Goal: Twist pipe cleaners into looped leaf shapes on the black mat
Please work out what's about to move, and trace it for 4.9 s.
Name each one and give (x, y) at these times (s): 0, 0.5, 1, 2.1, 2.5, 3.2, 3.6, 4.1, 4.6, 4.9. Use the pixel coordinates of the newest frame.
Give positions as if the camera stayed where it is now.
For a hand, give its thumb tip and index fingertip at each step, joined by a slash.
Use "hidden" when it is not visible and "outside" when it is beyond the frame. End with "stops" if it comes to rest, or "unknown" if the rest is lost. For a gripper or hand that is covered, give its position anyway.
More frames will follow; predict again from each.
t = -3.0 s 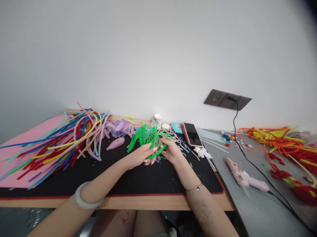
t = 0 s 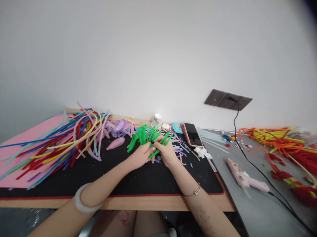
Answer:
green pipe cleaner leaf: (159, 147) (159, 150) (159, 149) (163, 145) (158, 139) (153, 139) (152, 139) (150, 142) (150, 147) (150, 142)
left hand: (158, 146)/(157, 150) (158, 147)/(158, 150) (157, 146)/(156, 150) (159, 151)/(156, 160) (150, 136)/(147, 144) (149, 137)/(150, 139) (150, 138)/(150, 138) (148, 136)/(147, 139) (152, 140)/(148, 145) (150, 137)/(148, 142)
right hand: (154, 142)/(157, 142) (159, 138)/(162, 142) (165, 134)/(167, 136) (163, 135)/(163, 139) (163, 135)/(165, 138) (160, 138)/(160, 139) (159, 138)/(161, 140) (155, 141)/(156, 144) (152, 145)/(150, 151) (150, 146)/(151, 155)

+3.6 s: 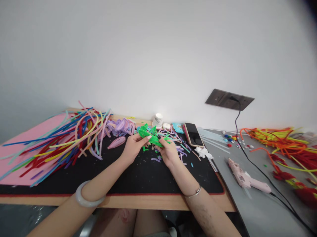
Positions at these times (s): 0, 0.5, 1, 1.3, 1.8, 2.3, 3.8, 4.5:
green pipe cleaner leaf: (153, 139) (150, 141) (151, 146) (150, 142) (149, 139) (152, 142) (152, 142) (150, 150)
left hand: (151, 138)/(151, 137) (149, 135)/(148, 138) (152, 140)/(149, 144) (150, 136)/(148, 142) (145, 132)/(145, 139) (149, 139)/(149, 137) (147, 141)/(150, 139) (152, 152)/(147, 159)
right hand: (159, 138)/(161, 139) (156, 140)/(157, 143) (153, 145)/(150, 150) (150, 146)/(152, 154) (155, 142)/(158, 151) (157, 143)/(156, 151) (160, 144)/(162, 151) (157, 150)/(160, 157)

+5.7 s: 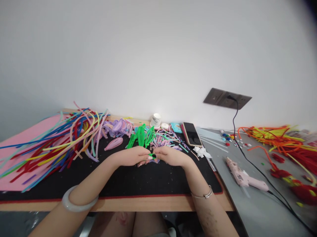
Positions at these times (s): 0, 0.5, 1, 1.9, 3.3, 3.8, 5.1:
green pipe cleaner leaf: (149, 157) (136, 161) (144, 151) (146, 159) (139, 167) (149, 166) (140, 161)
left hand: (153, 157)/(146, 165) (153, 156)/(145, 163) (150, 147)/(144, 156) (144, 159)/(141, 166) (149, 163)/(142, 172) (148, 165)/(145, 177) (154, 149)/(151, 157)
right hand: (156, 156)/(157, 162) (158, 155)/(156, 162) (154, 148)/(150, 151) (153, 160)/(157, 167) (158, 162)/(156, 169) (153, 164)/(153, 170) unknown

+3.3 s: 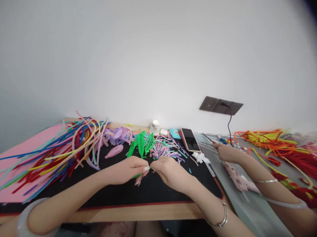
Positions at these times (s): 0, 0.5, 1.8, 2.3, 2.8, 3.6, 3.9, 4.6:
green pipe cleaner leaf: (140, 173) (150, 172) (140, 167) (144, 162) (142, 160) (142, 163) (141, 164) (139, 162)
red and yellow handled scissors: (212, 142) (212, 142) hidden (210, 140) (184, 153) (168, 164) (168, 164) (166, 163)
left hand: (149, 169)/(143, 178) (148, 171)/(146, 183) (153, 155)/(151, 164) (155, 150)/(154, 157) (152, 145)/(152, 151) (153, 149)/(153, 155) (154, 150)/(153, 156) (152, 150)/(151, 157)

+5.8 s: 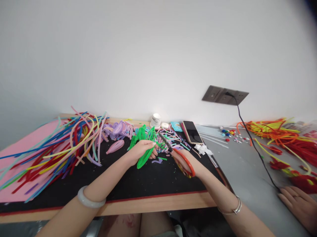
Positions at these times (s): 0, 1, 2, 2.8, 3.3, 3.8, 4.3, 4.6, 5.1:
green pipe cleaner leaf: (146, 155) (154, 144) (155, 150) (155, 153) (154, 156) (154, 155) (153, 154) (151, 146) (151, 145)
red and yellow handled scissors: (176, 154) (180, 148) stops
left hand: (157, 143)/(157, 148) (152, 147)/(150, 147) (160, 149)/(158, 158) (158, 151)/(157, 150) (158, 153)/(155, 154) (157, 150)/(155, 148) (156, 148)/(153, 148) (152, 140)/(149, 142) (150, 140)/(146, 146)
right hand: (171, 150)/(179, 162) (160, 137)/(160, 140) (154, 140)/(159, 147) (155, 144)/(158, 146) (153, 148)/(157, 147) (153, 147)/(158, 147) (152, 147)/(155, 147) (154, 148)/(155, 153) (157, 144)/(160, 148)

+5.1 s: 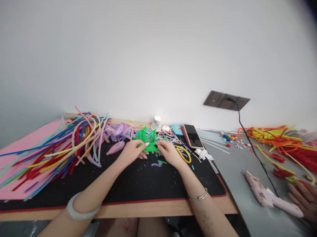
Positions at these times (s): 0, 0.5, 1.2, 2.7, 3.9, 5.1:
green pipe cleaner leaf: (151, 147) (150, 147) (145, 140) stops
pale yellow pipe cleaner: (83, 144) (83, 144) (83, 144) (83, 144) hidden (92, 109)
left hand: (150, 143)/(146, 149) (147, 142)/(140, 152) (130, 131)/(128, 142) (128, 133)/(130, 142) unknown
right hand: (158, 147)/(161, 151) (158, 147)/(162, 153) (156, 149)/(156, 156) (150, 139)/(147, 137) (151, 145)/(149, 151) (150, 147)/(150, 152)

